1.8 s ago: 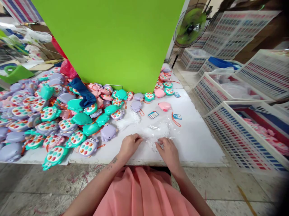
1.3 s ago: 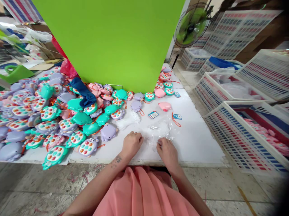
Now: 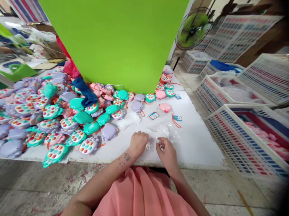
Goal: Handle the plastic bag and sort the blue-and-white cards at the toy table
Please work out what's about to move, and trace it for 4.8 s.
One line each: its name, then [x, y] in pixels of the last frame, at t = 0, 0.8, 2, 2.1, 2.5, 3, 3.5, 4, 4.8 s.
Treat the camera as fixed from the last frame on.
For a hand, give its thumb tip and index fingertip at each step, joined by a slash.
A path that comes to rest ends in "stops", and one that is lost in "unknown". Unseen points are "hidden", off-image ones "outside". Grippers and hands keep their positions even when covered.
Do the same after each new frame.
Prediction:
clear plastic bag of white fasteners: [159, 133] [155, 134] [155, 134] [155, 134] [157, 133] [161, 134] [158, 138] [157, 141] [152, 144]
left hand: [145, 139]/[145, 140] [141, 143]/[140, 131] [139, 137]/[138, 139] [141, 138]/[140, 138] [143, 144]/[141, 134] [152, 140]/[152, 127] [146, 141]/[145, 129] [147, 145]/[144, 131] [133, 145]/[134, 140]
right hand: [158, 144]/[158, 139] [157, 144]/[156, 140] [157, 143]/[155, 139] [157, 143]/[155, 139] [156, 145]/[154, 143] [170, 133]/[173, 127] [171, 139]/[173, 134] [169, 141]/[174, 133] [150, 154]/[152, 133]

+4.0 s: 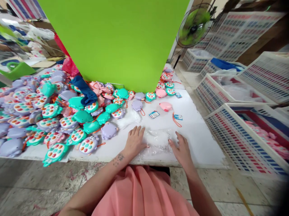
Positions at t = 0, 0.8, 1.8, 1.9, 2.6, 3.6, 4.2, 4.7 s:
clear plastic bag of white fasteners: [158, 140] [153, 144] [155, 144] stops
left hand: [147, 144]/[145, 130] [133, 144]/[134, 139] [136, 143]/[137, 142] [132, 141]/[133, 139] [126, 145]/[126, 145] [112, 145]/[113, 147] [121, 149]/[124, 153] [122, 150]/[125, 153]
right hand: [169, 140]/[175, 132] [150, 153]/[153, 132] [168, 140]/[172, 130] stops

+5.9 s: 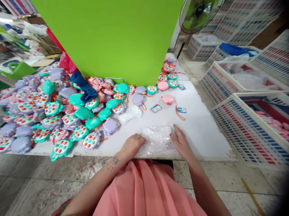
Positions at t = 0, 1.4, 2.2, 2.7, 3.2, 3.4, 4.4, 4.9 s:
clear plastic bag of white fasteners: [157, 138] [155, 135] [155, 124] [154, 126] [154, 127] [154, 127] [153, 126] [153, 130]
left hand: [144, 143]/[144, 143] [131, 136]/[131, 131] [146, 126]/[146, 117] [141, 121]/[140, 114] [147, 128]/[148, 126] [148, 127]/[150, 126] [143, 126]/[148, 125] [147, 136]/[144, 118]
right hand: [171, 134]/[173, 125] [160, 125]/[161, 126] [164, 124]/[165, 119] [167, 124]/[163, 122] [166, 123]/[161, 124] [165, 124]/[166, 116] [166, 123]/[163, 113] [165, 124]/[168, 117]

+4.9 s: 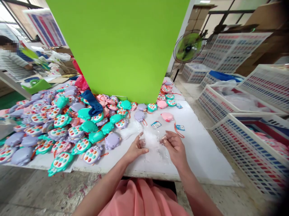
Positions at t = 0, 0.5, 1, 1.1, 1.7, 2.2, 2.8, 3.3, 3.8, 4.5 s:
clear plastic bag of white fasteners: [154, 146] [154, 152] [156, 157] [156, 157] [154, 159] [153, 158] [153, 159] [154, 160] [154, 161] [156, 164]
left hand: [148, 151]/[145, 133] [149, 153]/[149, 147] [151, 160]/[152, 149] [151, 160]/[152, 148] [149, 159]/[152, 148] [149, 159]/[151, 148] [148, 160]/[151, 149] [149, 160]/[151, 149] [150, 161]/[154, 151] [152, 162]/[155, 154]
right hand: [165, 139]/[167, 133] [166, 135]/[163, 129] [160, 136]/[159, 135] [161, 135]/[160, 135] [167, 133]/[166, 133] [169, 133]/[168, 133] [176, 129]/[175, 128] [168, 137]/[168, 137] [162, 145]/[160, 147] [154, 141]/[149, 138]

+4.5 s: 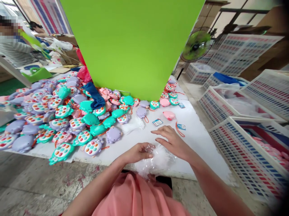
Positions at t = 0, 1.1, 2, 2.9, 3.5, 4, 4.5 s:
clear plastic bag of white fasteners: [158, 160] [157, 159] [154, 159] [152, 163] [149, 164] [151, 155] [148, 153]
left hand: [153, 157]/[157, 150] [153, 157]/[156, 150] [152, 153]/[155, 147] [154, 155]/[156, 148] [153, 153]/[155, 147] [146, 140]/[148, 140] [140, 132]/[144, 138]
right hand: [157, 137]/[152, 134] [158, 137]/[155, 138] [168, 153]/[165, 149] [158, 149]/[154, 143] [158, 152]/[154, 142] [166, 150]/[161, 139] [161, 144]/[153, 141]

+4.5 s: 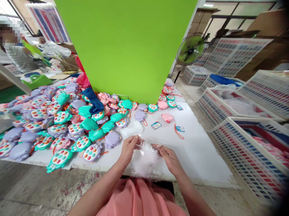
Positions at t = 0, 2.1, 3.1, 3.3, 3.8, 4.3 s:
left hand: [139, 136]/[142, 142] [38, 213]/[19, 213] [131, 158]/[135, 155] [130, 158]/[134, 155] stops
right hand: [159, 147]/[152, 145] [152, 155]/[151, 152] [153, 152]/[148, 148] [150, 152]/[146, 149] [148, 150]/[144, 148] [148, 151]/[144, 148]

